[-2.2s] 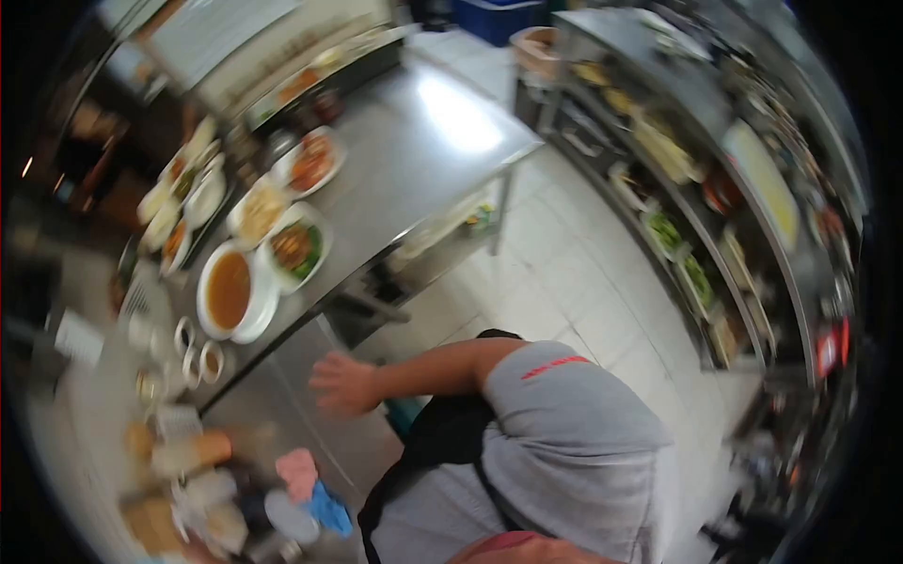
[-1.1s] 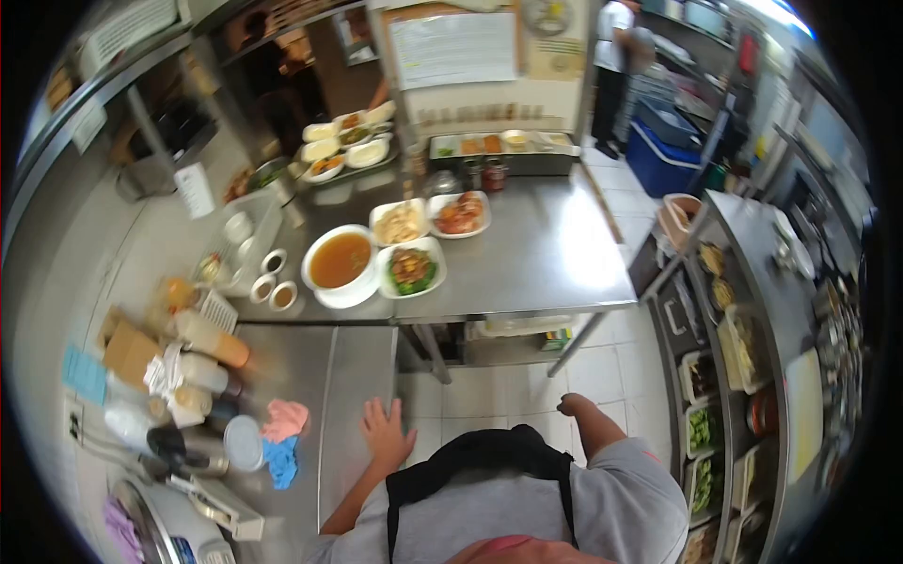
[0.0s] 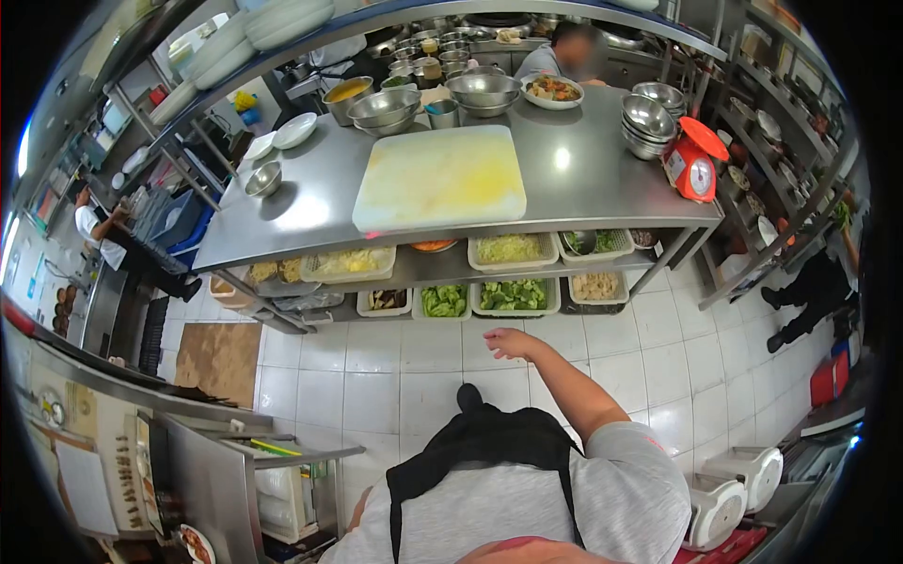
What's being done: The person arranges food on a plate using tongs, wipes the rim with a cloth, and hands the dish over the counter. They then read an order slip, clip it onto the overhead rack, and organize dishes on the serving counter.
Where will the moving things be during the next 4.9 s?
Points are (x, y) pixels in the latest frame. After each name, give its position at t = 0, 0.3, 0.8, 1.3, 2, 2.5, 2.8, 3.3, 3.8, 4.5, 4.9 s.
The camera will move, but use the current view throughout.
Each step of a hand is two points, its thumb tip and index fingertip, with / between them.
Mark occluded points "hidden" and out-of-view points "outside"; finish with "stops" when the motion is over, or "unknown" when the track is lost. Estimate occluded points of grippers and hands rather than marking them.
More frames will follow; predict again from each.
white bowl of shrimp and vegetable noodles: (552, 92) (552, 92) (552, 92) (550, 93) (490, 147) (268, 474) outside outside outside hidden hidden
left hand: (405, 468)/(395, 463) (390, 414)/(381, 411) (405, 357)/(394, 361) (471, 382)/(457, 394) (436, 519)/(426, 524) outside outside outside outside unknown
right hand: (489, 342)/(487, 337) (505, 216)/(498, 218) (556, 112)/(550, 119) (551, 102)/(548, 104) (536, 168)/(528, 173) (307, 443)/(306, 449) outside outside unknown

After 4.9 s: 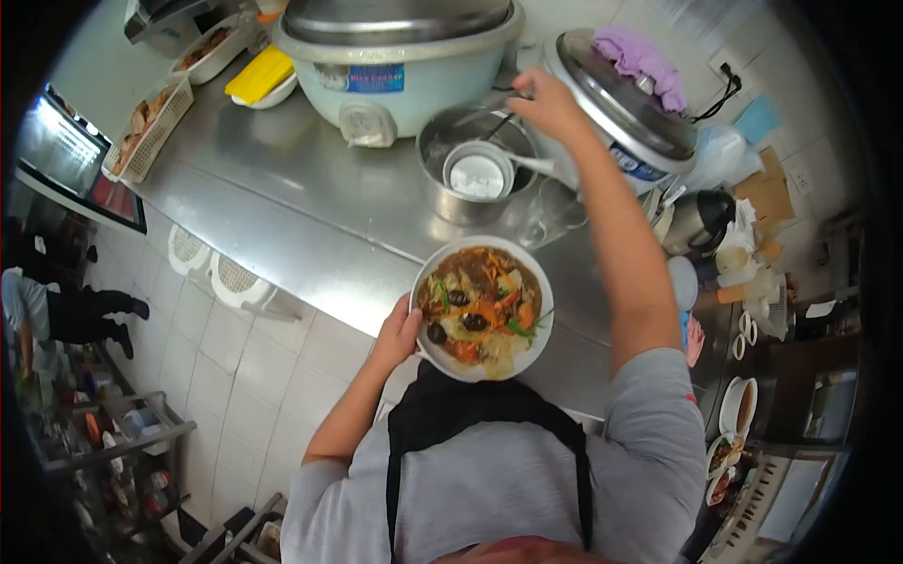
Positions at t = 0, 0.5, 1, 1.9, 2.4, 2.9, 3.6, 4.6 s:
metal tongs: (505, 118) (552, 120) (557, 289) (538, 312) (520, 265) (514, 283) (542, 330) (554, 292)
right hand: (511, 106)/(520, 88) (597, 176)/(599, 149) (606, 324)/(600, 286) (588, 318)/(591, 303) (556, 276)/(567, 276) (551, 295)/(561, 292) (581, 343)/(580, 330) (572, 304)/(569, 309)

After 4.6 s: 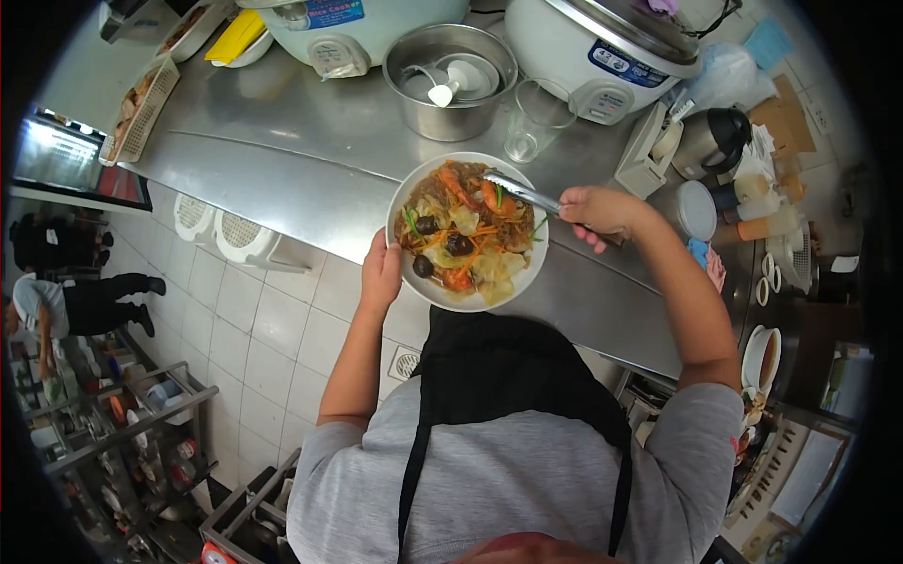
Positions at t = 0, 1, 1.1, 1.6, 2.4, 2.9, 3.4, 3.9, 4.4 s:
metal tongs: (543, 202) (537, 227) (540, 226) (507, 276) (540, 258) (494, 191) (430, 226) (464, 216) (491, 208)
right hand: (564, 214)/(563, 221) (562, 235)/(568, 241) (572, 236)/(578, 239) (544, 288)/(548, 269) (593, 269)/(597, 252) (497, 210)/(500, 208) (463, 201)/(462, 194) (479, 223)/(478, 211) (464, 225)/(458, 212)

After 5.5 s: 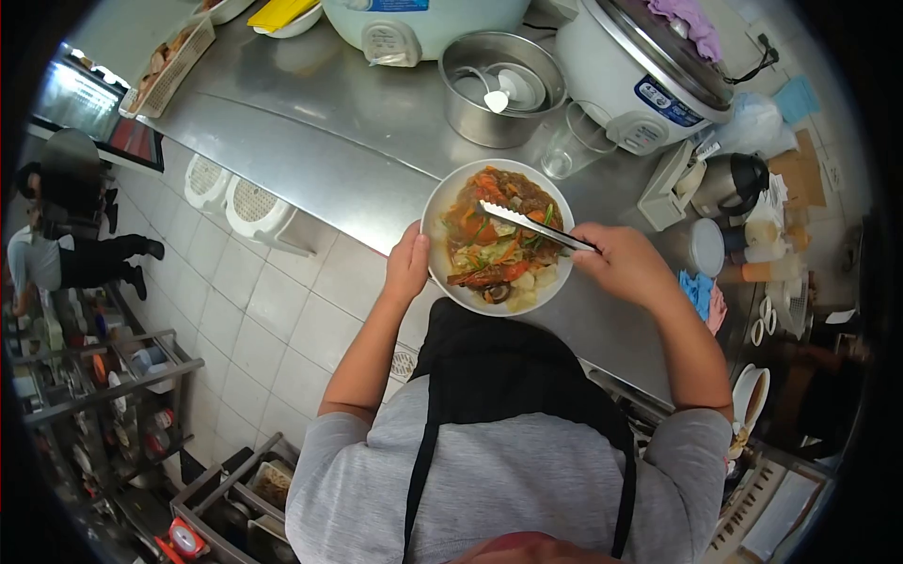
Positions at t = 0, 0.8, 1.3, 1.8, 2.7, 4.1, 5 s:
metal tongs: (543, 230) (542, 236) (548, 223) (597, 238) (596, 227) (575, 281) (599, 247)
right hand: (582, 257)/(577, 241) (581, 262)/(583, 248) (584, 252)/(587, 235) (637, 259)/(633, 243) (645, 247)/(642, 234) (614, 286)/(608, 284) (639, 266)/(634, 265)

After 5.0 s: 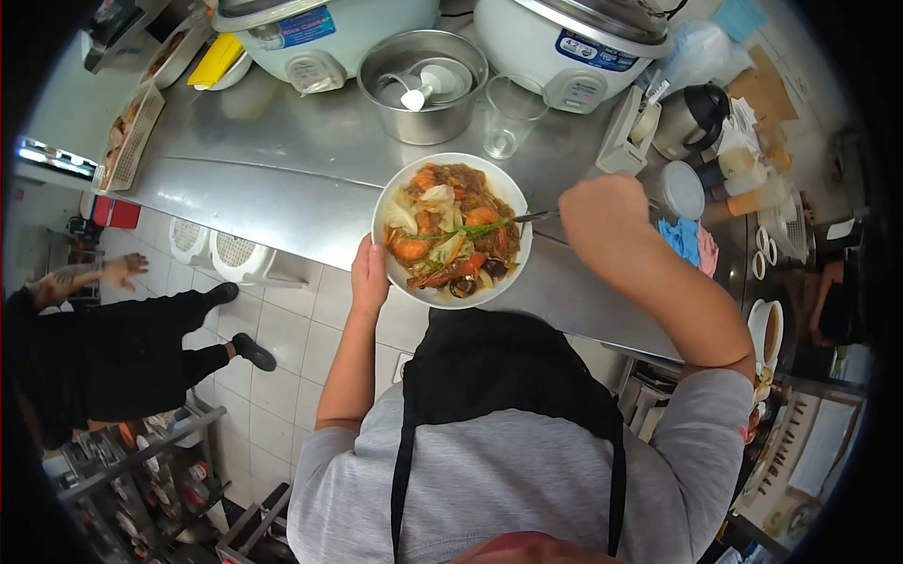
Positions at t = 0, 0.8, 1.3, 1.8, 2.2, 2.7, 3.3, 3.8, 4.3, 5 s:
metal tongs: (536, 216) (523, 233) (538, 216) (496, 170) (504, 175) (475, 172) (470, 261) (501, 277) (511, 231) (530, 245)
right hand: (582, 225)/(581, 226) (562, 221)/(565, 224) (590, 227)/(588, 229) (536, 182)/(536, 184) (544, 178)/(546, 182) (512, 181)/(513, 183) (499, 258)/(493, 251) (539, 270)/(531, 263) (564, 240)/(558, 225) (580, 243)/(571, 230)

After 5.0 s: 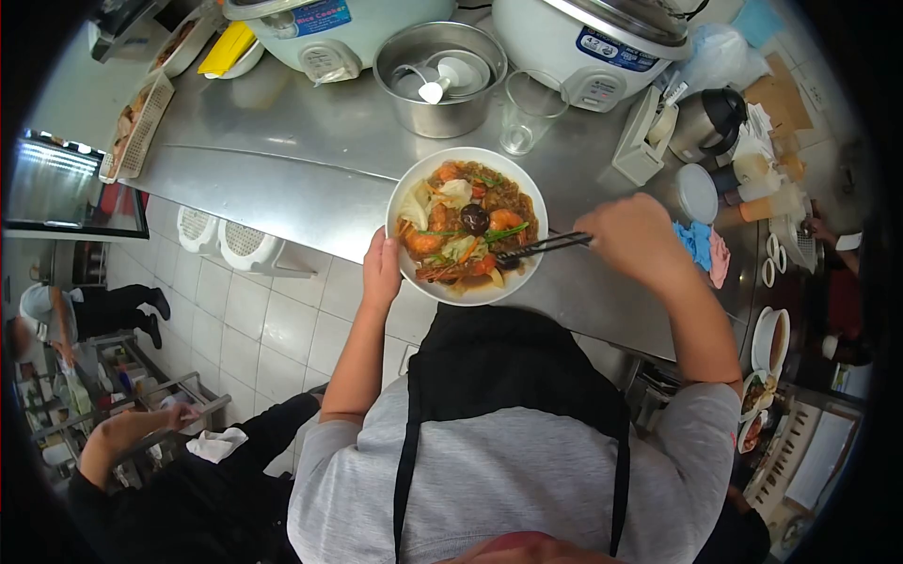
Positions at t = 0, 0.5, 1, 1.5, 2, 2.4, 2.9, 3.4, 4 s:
white bowl of shrimp and vegetable noodles: (467, 226) (466, 226) (468, 226) (466, 226) (480, 226) (487, 222) (490, 222) (489, 220) (493, 227)
metal tongs: (547, 244) (529, 188) (533, 99) (448, 68) (357, 88) stops
blue cloth: (694, 243) (694, 243) (694, 243) (694, 243) (694, 243) (644, 226) (613, 274) (634, 272) (568, 179)
left hand: (390, 238)/(394, 225) (390, 239)/(395, 224) (393, 239)/(396, 224) (392, 241)/(396, 224) (408, 232)/(413, 214) (416, 212)/(426, 205) (422, 199)/(432, 202) (423, 191)/(433, 197) (453, 166)/(460, 166)
right hand: (598, 245)/(590, 231) (568, 202)/(560, 189) (571, 115)/(565, 98) (455, 55)/(460, 51) (699, 152)/(696, 135) (657, 242)/(665, 233) (589, 300)/(590, 288) (649, 262)/(653, 246) (517, 160)/(517, 149)

